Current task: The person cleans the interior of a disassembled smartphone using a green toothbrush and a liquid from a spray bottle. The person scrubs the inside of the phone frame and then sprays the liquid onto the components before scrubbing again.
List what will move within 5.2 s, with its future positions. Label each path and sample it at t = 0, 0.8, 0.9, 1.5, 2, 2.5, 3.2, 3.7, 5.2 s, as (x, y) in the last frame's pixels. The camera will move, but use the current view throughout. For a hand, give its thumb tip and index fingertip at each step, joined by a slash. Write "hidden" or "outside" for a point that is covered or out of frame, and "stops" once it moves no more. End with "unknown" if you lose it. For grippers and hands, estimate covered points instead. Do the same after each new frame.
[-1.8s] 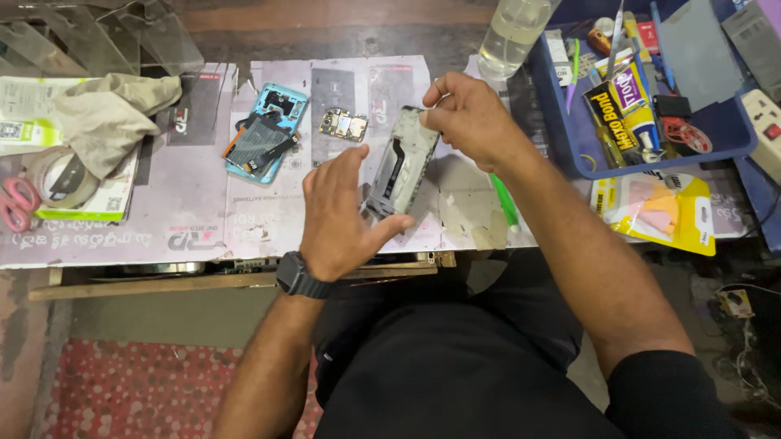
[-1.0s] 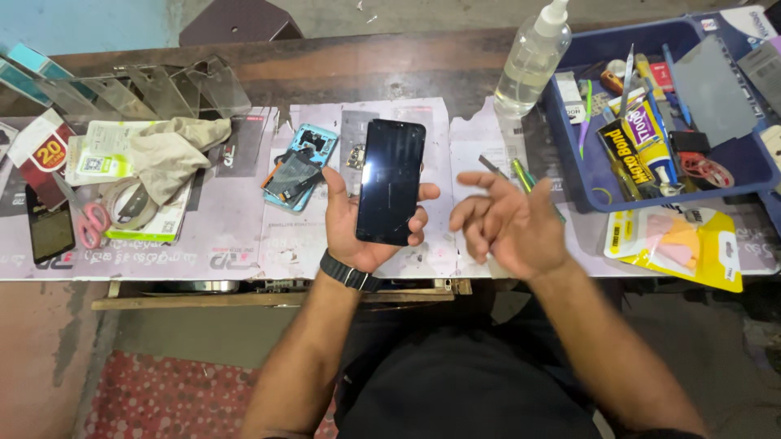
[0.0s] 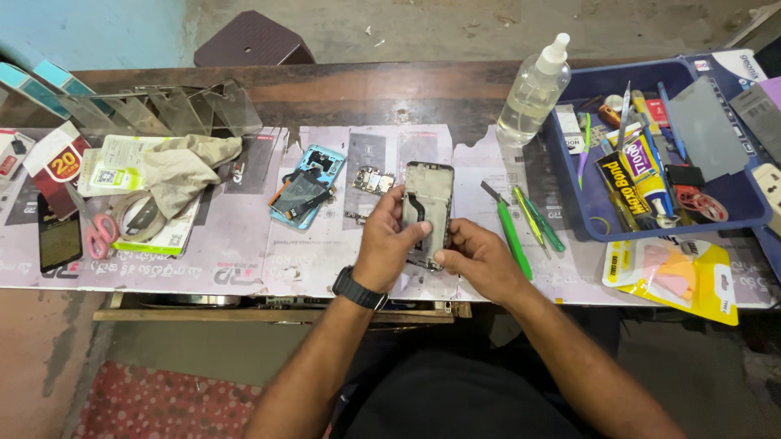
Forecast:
left hand: (431, 222)/(422, 182) (406, 237)/(417, 215) (404, 240)/(414, 213) (400, 246)/(411, 222) (395, 244)/(406, 220) (396, 244)/(408, 221) (393, 244)/(408, 225) (392, 249)/(409, 228) (397, 252)/(414, 234)
right hand: (438, 256)/(432, 237) (446, 237)/(438, 217) (446, 236)/(437, 216) (453, 251)/(441, 228) (445, 263)/(437, 230) (445, 263)/(437, 233) (442, 267)/(435, 237) (442, 268)/(437, 246) (445, 259)/(436, 251)

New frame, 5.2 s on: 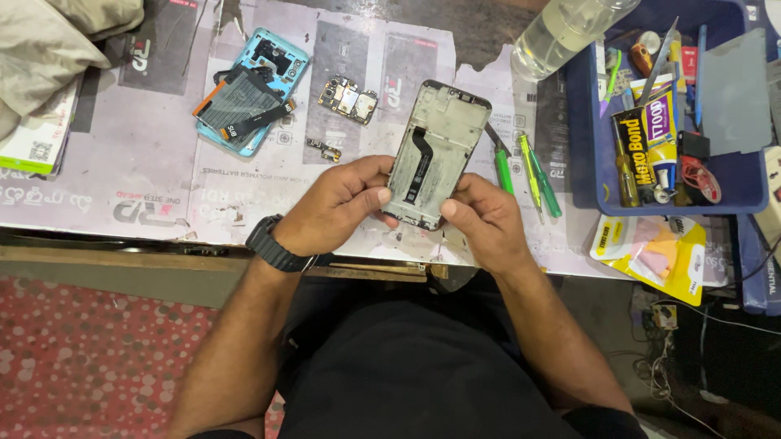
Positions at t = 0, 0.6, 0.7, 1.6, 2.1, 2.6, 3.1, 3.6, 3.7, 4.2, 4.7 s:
phone screen and frame assembly: (436, 155) (422, 167) (422, 167) (426, 171) (427, 171) (424, 176) (424, 175) (425, 173) (426, 173) (425, 178) (426, 189)
left hand: (388, 193)/(411, 169) (384, 190)/(405, 161) (385, 190)/(405, 163) (385, 194)/(406, 164) (388, 196)/(408, 167) (391, 195)/(409, 169) (389, 195)/(408, 167) (393, 197)/(407, 165) (394, 199)/(405, 171) (390, 202)/(398, 178) (395, 216)/(402, 196)

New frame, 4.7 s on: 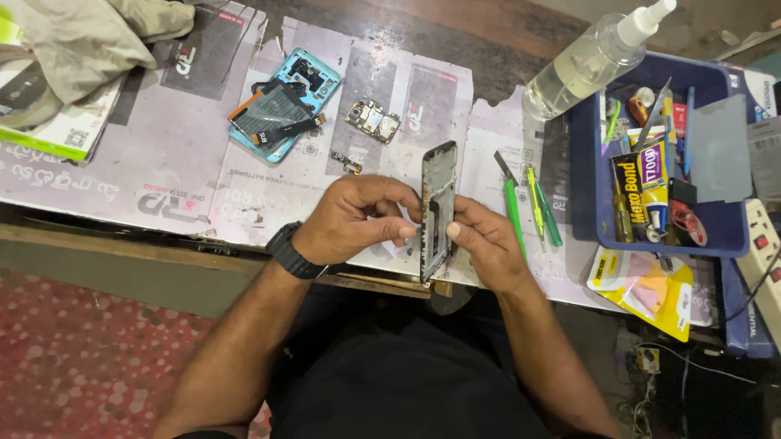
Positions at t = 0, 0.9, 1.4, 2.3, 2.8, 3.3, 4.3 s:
phone screen and frame assembly: (437, 210) (453, 214) (442, 208) (434, 204) (437, 205) (438, 201) (436, 213)
left hand: (408, 231)/(415, 213) (447, 207)/(446, 200) (424, 186)/(427, 183) (405, 168)/(414, 174) (403, 162)/(417, 168) (418, 208)/(428, 190) (414, 220)/(427, 201)
right hand: (451, 228)/(432, 204) (454, 225)/(437, 211) (457, 225)/(444, 212) (448, 231)/(447, 219) (452, 233)/(449, 217) (455, 227)/(453, 213) (454, 231)/(453, 200)

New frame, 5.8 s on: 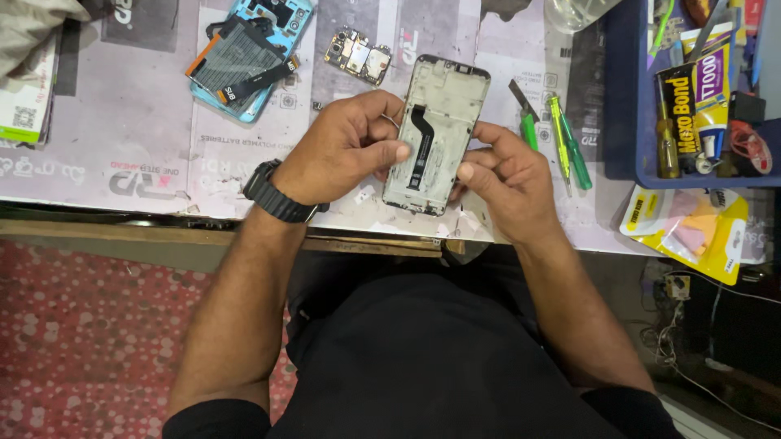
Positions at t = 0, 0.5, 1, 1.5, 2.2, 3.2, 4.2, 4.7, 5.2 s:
phone screen and frame assembly: (436, 134) (431, 138) (445, 135) (439, 141) (442, 140) (440, 147) (433, 173) stops
clear spray bottle: (578, 12) (578, 12) (578, 12) (578, 12) (578, 12) (578, 12) (578, 12) outside outside
left hand: (408, 149)/(415, 127) (409, 150)/(407, 135) (410, 147)/(411, 132) (407, 150)/(410, 137) (408, 149)/(411, 135) (409, 147)/(410, 114) (380, 107)/(380, 84) (392, 98)/(385, 75) (394, 105)/(390, 81)
right hand: (463, 169)/(457, 130) (472, 160)/(492, 137) (489, 168)/(499, 162) (485, 171)/(495, 167) (487, 172)/(499, 168) (487, 173)/(498, 165) (486, 171)/(512, 141) outside outside

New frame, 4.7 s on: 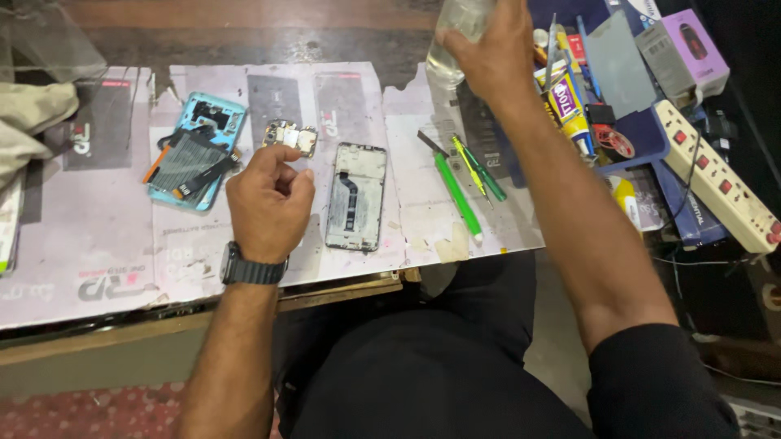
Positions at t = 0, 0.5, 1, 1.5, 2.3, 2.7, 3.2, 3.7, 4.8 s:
clear spray bottle: (459, 34) (418, 42) (391, 131) (364, 142) (444, 236) (436, 239) (458, 226) (453, 205) (448, 201)
left hand: (309, 166)/(299, 150) (314, 172)/(305, 153) (343, 213)/(330, 142) (305, 218)/(359, 189) (269, 162)/(258, 155) (268, 166)/(257, 158) (271, 164)/(258, 155) (274, 159)/(259, 149) (280, 164)/(261, 152)
right hand: (443, 35)/outside (410, 64)/outside (429, 156)/(420, 39) (389, 174)/(410, 1) (432, 254)/(408, 171) (420, 247)/(404, 176) (436, 237)/(423, 156) (417, 203)/(409, 128) (414, 200)/(410, 117)

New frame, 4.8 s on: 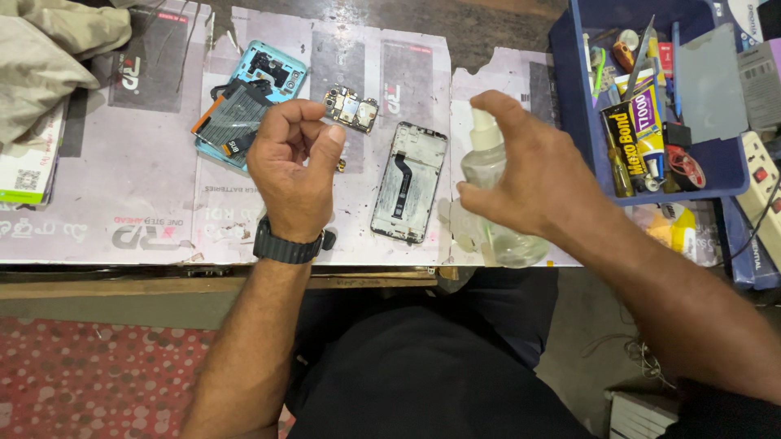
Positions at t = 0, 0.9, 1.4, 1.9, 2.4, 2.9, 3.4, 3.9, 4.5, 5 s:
clear spray bottle: (498, 195) (495, 272) (520, 181) (528, 101) (535, 20) stops
green and purple toothbrush: (598, 78) (598, 78) (598, 78) (598, 78) (598, 78) (598, 78) (608, 86) (719, 58) (481, 181) (453, 209)
left hand: (337, 128)/(320, 112) (336, 132)/(319, 118) (327, 134)/(313, 118) (344, 124)/(331, 111) (368, 142)/(358, 118) (372, 147)/(362, 122) (370, 149)/(359, 123) (376, 153)/(366, 129) (423, 238)/(383, 174) (409, 231)/(368, 165)
right hand: (467, 189)/(481, 101) (461, 281)/(451, 200) (494, 187)/(525, 111) unknown

